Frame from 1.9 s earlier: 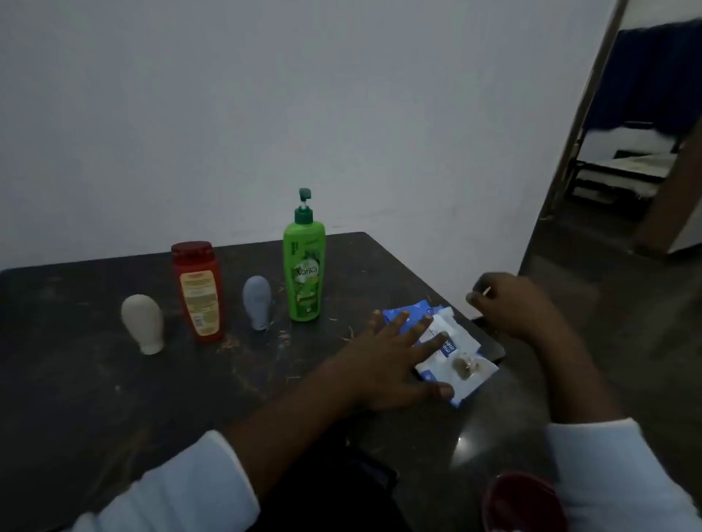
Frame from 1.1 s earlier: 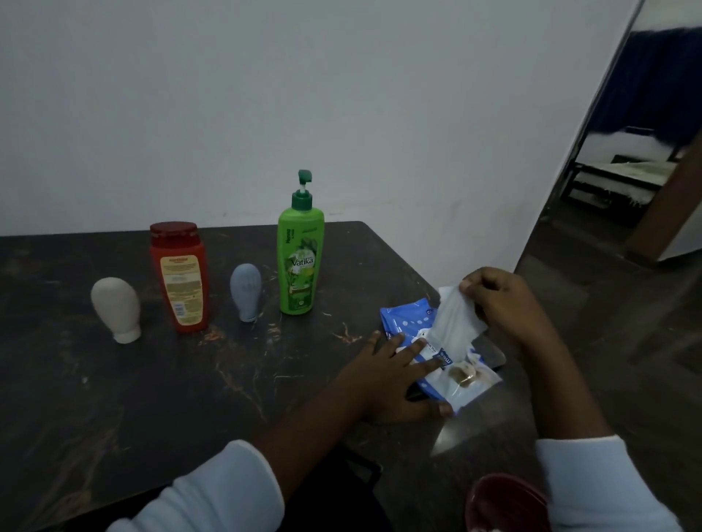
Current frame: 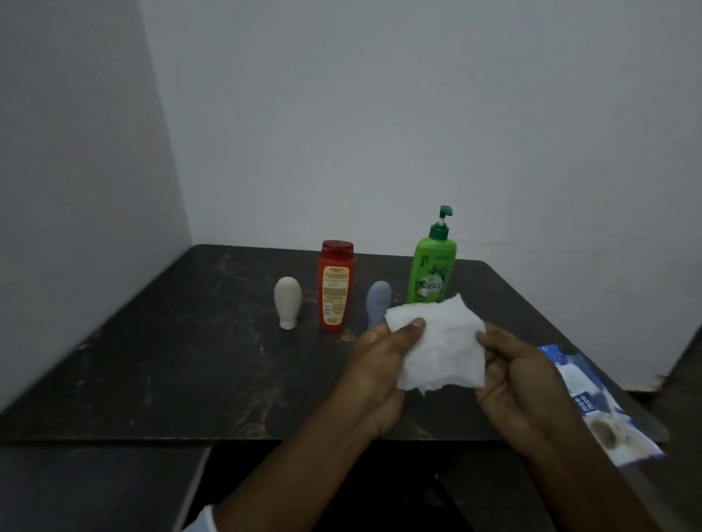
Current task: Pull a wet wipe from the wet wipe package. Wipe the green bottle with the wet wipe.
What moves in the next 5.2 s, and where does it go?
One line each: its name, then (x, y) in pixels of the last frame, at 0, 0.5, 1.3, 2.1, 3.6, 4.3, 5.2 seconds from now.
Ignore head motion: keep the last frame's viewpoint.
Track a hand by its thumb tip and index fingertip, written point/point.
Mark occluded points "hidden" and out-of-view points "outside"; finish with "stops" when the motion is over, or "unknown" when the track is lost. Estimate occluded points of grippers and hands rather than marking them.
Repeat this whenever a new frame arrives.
white wet wipe: (441, 344) (425, 359) (435, 382) (500, 365) (467, 268) (437, 290) (383, 268)
green pump bottle: (431, 276) (431, 276) (431, 276) (428, 286) (389, 311) (411, 312) (386, 332)
left hand: (425, 328)/(428, 317) (412, 362)/(412, 332) (425, 360)/(437, 342) (454, 245)/(439, 242) (377, 254)/(398, 255) (410, 278)/(416, 281) (369, 284)/(410, 295)
right hand: (477, 332)/(461, 317) (458, 360)/(451, 341) (444, 364)/(422, 361) (514, 362)/(506, 357) (473, 275)/(476, 256) (432, 291)/(432, 264) (397, 312)/(391, 267)

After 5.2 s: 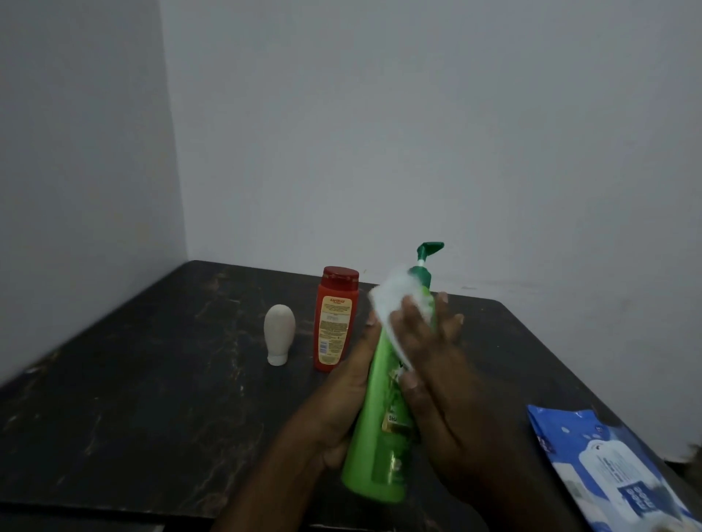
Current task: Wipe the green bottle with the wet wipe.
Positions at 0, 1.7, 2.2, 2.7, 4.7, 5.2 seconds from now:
white wet wipe: (395, 307) hidden (426, 299) (384, 347) (335, 461) (355, 391)
green pump bottle: (392, 384) (389, 400) (371, 379) (368, 374) (405, 371) (401, 377)
left hand: (375, 324)/(425, 342) (375, 326)/(414, 338) (351, 318)/(423, 354) (358, 318)/(409, 335) (383, 360)/(412, 372) unknown

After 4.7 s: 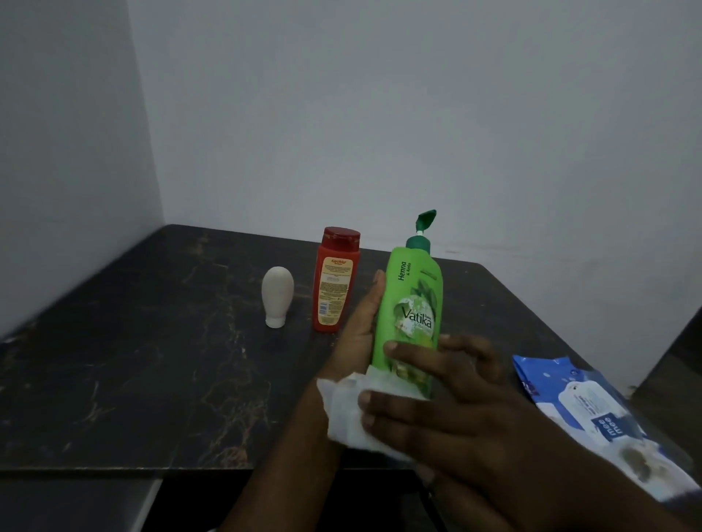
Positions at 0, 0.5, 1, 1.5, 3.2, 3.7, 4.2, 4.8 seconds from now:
white wet wipe: (360, 408) (374, 344) (393, 299) (413, 274) hidden (436, 242) (387, 315) (383, 381)
green pump bottle: (407, 327) (407, 332) (406, 339) (417, 345) hidden (426, 349) (420, 347) (412, 329)
right hand: (412, 428)/(370, 396) (426, 386)/(387, 339) (430, 348)/(397, 298) (453, 328)/(425, 277) unknown

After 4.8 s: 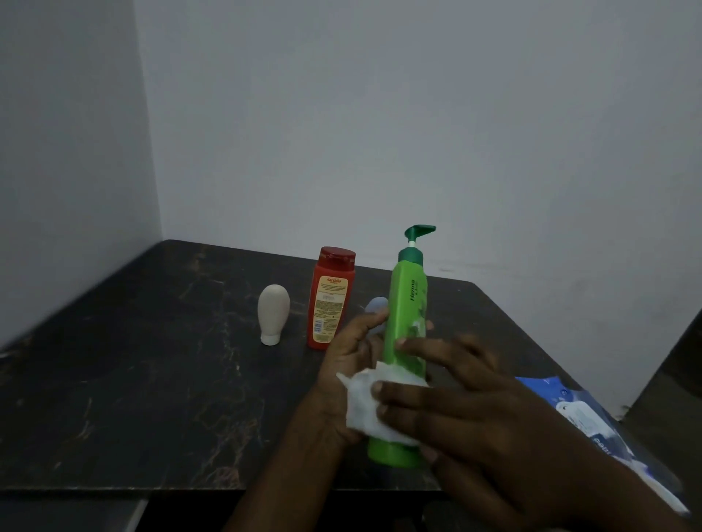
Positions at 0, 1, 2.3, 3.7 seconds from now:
white wet wipe: (375, 400) (388, 403) (422, 278) (378, 419)
green pump bottle: (405, 349) (410, 353) (430, 376) hidden
left hand: (384, 311)/(425, 329) (391, 318)/(423, 316) (383, 306)/(451, 312) unknown
right hand: (424, 439)/(382, 404) (450, 428)/(404, 392) (455, 311)/(435, 277) (410, 460)/(376, 421)

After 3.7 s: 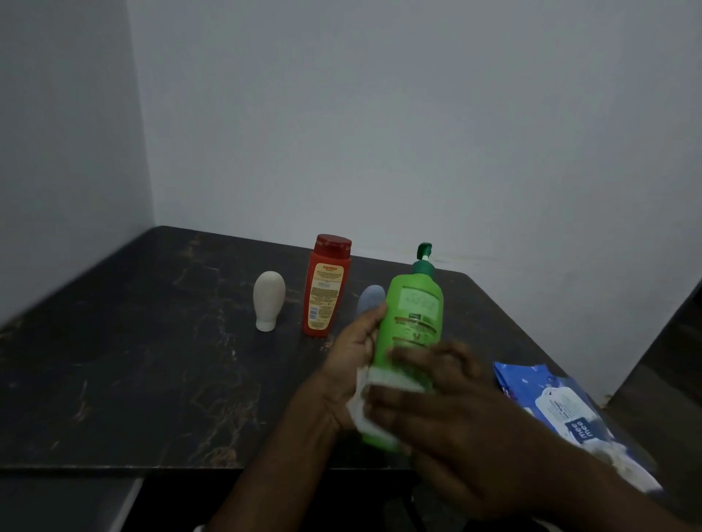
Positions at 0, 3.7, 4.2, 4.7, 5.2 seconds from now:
white wet wipe: (373, 401) (351, 326) (351, 332) (363, 299) (363, 329)
right hand: (403, 440)/(371, 403) (355, 355)/(338, 311) (336, 367)/(333, 320) (354, 326)/(369, 291) (338, 331)/(347, 338)

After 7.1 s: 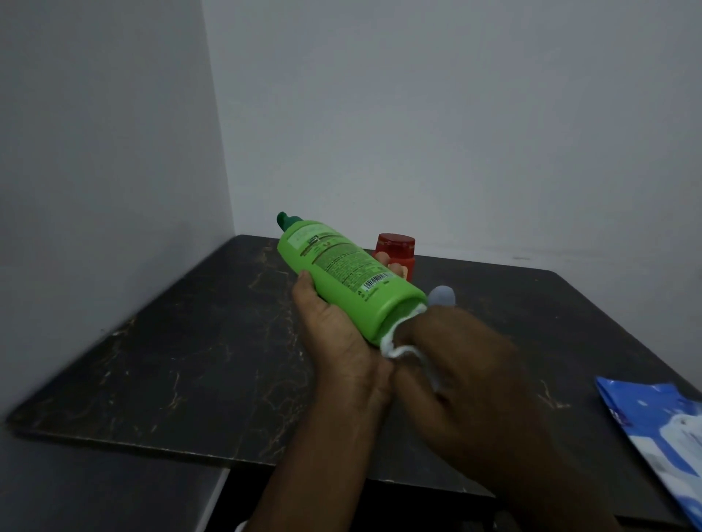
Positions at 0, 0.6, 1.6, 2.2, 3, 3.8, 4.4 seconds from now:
white wet wipe: (404, 338) (430, 293) (485, 286) (559, 248) (515, 244) (486, 265) (461, 352)
green pump bottle: (347, 274) (394, 256) (457, 290) (468, 318) (464, 321) (461, 321) (437, 296)
left hand: (313, 268)/(365, 252) (373, 239)/(407, 235) (467, 295)/(479, 280) (491, 328)/(475, 248) (449, 257)/(457, 219) (431, 238)/(470, 223) (394, 241)/(416, 211)
right hand: (400, 352)/(396, 347) (456, 303)/(434, 286) (489, 300)/(476, 284) (564, 264)/(552, 242) (522, 271)/(511, 248) (497, 294)/(480, 267) (477, 369)/(453, 370)

